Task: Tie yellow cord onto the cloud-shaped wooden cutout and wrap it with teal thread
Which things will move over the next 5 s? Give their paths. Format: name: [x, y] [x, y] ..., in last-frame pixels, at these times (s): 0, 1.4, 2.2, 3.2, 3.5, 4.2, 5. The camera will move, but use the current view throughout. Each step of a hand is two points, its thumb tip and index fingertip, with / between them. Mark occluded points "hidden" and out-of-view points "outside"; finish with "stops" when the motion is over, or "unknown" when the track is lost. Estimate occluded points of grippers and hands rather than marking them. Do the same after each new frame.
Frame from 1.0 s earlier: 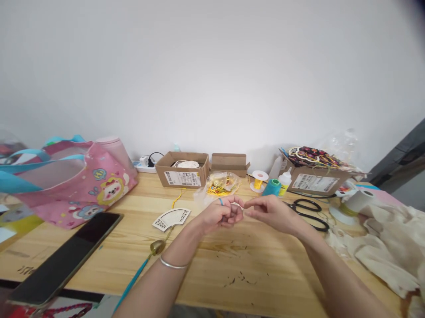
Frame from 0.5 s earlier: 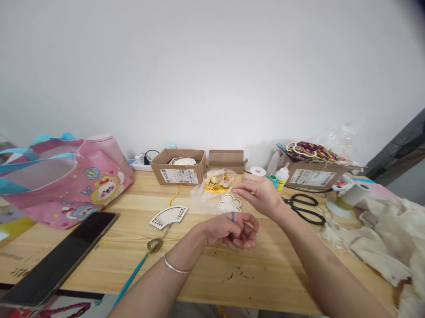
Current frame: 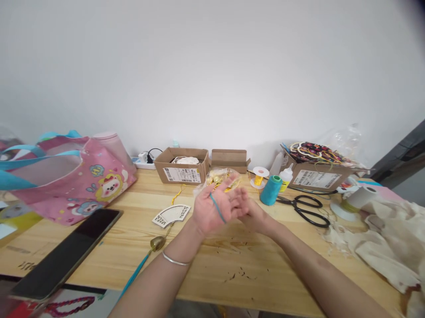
teal thread: [218, 208] [217, 201] [236, 228] [214, 200] [209, 197] [232, 210] [228, 202]
left hand: [220, 187]/[237, 176] [221, 185]/[227, 171] [254, 221]/[261, 220] [217, 186]/[217, 174] [211, 181]/[213, 169] unknown
right hand: [229, 208]/[227, 216] [244, 208]/[240, 208] [239, 209]/[241, 212] [227, 220]/[227, 224] [235, 211]/[237, 215] [241, 209]/[238, 209] [246, 199]/[243, 200]

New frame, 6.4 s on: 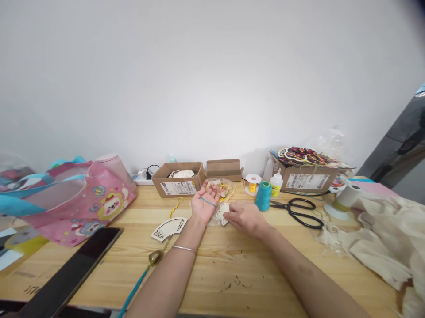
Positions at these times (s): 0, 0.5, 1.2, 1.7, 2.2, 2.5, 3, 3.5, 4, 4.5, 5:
teal thread: [209, 202] [221, 210] [226, 217] [233, 213] [232, 214] [211, 207] [206, 205] [208, 202] [205, 203] [207, 206] [214, 209]
left hand: [208, 189]/[207, 181] [224, 193]/[233, 188] [237, 210]/[239, 197] [240, 228]/[247, 221] [242, 227]/[244, 221] [220, 197]/[216, 194] [212, 193]/[213, 179] [215, 194]/[216, 178] [214, 193]/[215, 179] [215, 199]/[222, 177] [215, 195]/[223, 177]
right hand: [228, 215]/[230, 218] [229, 210]/[229, 210] [232, 208]/[232, 207] [243, 196]/[239, 195] [235, 205]/[232, 206] [233, 206]/[232, 208] [249, 171]/[251, 175] [279, 149]/[279, 154] [334, 66]/[322, 64] [262, 158]/[259, 151] [220, 208]/[220, 219]

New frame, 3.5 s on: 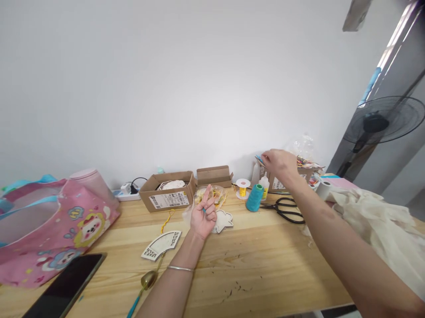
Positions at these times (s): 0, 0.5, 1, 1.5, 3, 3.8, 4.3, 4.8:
teal thread: [203, 212] [202, 212] [203, 216] [210, 218] [206, 212] [206, 213] [212, 218] [207, 213]
left hand: [210, 202]/[209, 186] [208, 202]/[208, 188] [210, 207]/[215, 185] [211, 204]/[216, 185] [200, 193]/[206, 181] [194, 192]/[205, 181] stops
right hand: [265, 156]/[265, 160] [301, 93]/[292, 89] [252, 165]/[249, 159] [216, 216]/[216, 228] [223, 212]/[224, 221] [222, 216]/[219, 214] [211, 228]/[205, 217] [223, 224]/[221, 229]

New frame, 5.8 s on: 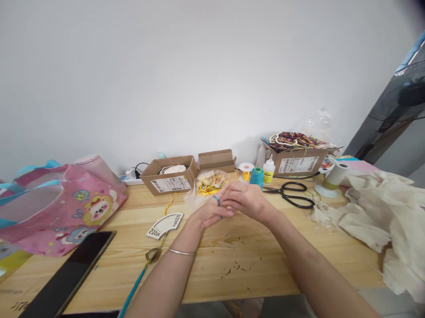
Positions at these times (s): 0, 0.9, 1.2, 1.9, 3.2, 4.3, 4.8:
teal thread: [217, 201] [225, 219] [210, 204] [202, 199] [215, 211] [218, 214] [211, 205]
left hand: [233, 214]/[237, 187] [239, 228]/[242, 227] [212, 192]/[215, 178] [206, 187]/[211, 168] [224, 205]/[230, 179] [228, 210]/[235, 181] [218, 197]/[218, 168]
right hand: [224, 202]/[222, 203] [223, 200]/[223, 202] [219, 205]/[219, 210] [296, 160]/[282, 172] [226, 189]/[225, 194] [238, 181]/[238, 187] [232, 179]/[224, 187]

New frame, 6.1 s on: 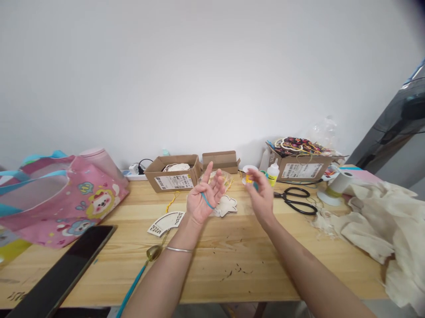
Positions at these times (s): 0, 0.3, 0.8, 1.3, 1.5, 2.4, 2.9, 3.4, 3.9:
teal thread: [207, 201] [209, 201] [213, 200] [226, 210] [228, 221] [226, 200] [231, 208] [215, 204] [209, 197]
left hand: [209, 189]/[210, 165] [209, 187]/[211, 166] [218, 189]/[221, 170] [224, 191]/[246, 197] [242, 217]/[247, 212] [232, 209]/[237, 207] [240, 224]/[251, 229] [217, 190]/[228, 178] [205, 174]/[221, 174]
right hand: [247, 185]/[245, 170] [218, 216]/[212, 211] [224, 211]/[223, 216] [227, 204]/[228, 204] [226, 203]/[231, 206] [234, 196]/[235, 197] [234, 197]/[234, 197] [223, 207]/[224, 210] [226, 203]/[227, 206]

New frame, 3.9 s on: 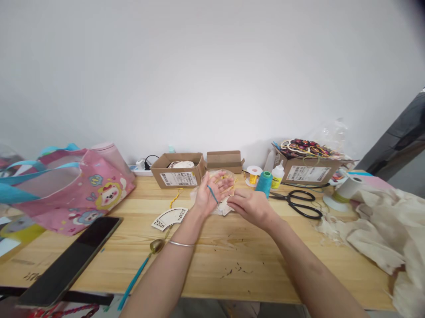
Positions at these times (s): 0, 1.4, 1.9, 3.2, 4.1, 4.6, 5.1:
teal thread: [212, 194] [217, 202] [212, 194] [200, 190] [217, 200] [217, 197] [225, 210]
left hand: [209, 172]/[225, 173] [221, 187]/[227, 181] [214, 180]/[219, 172] [197, 176]/[194, 160] [200, 173]/[225, 164] [207, 173]/[226, 168] [232, 192]/[250, 195]
right hand: [229, 202]/[230, 205] [226, 207]/[226, 212] [229, 203]/[231, 206] [299, 187]/[301, 181] [223, 212]/[214, 195] unknown

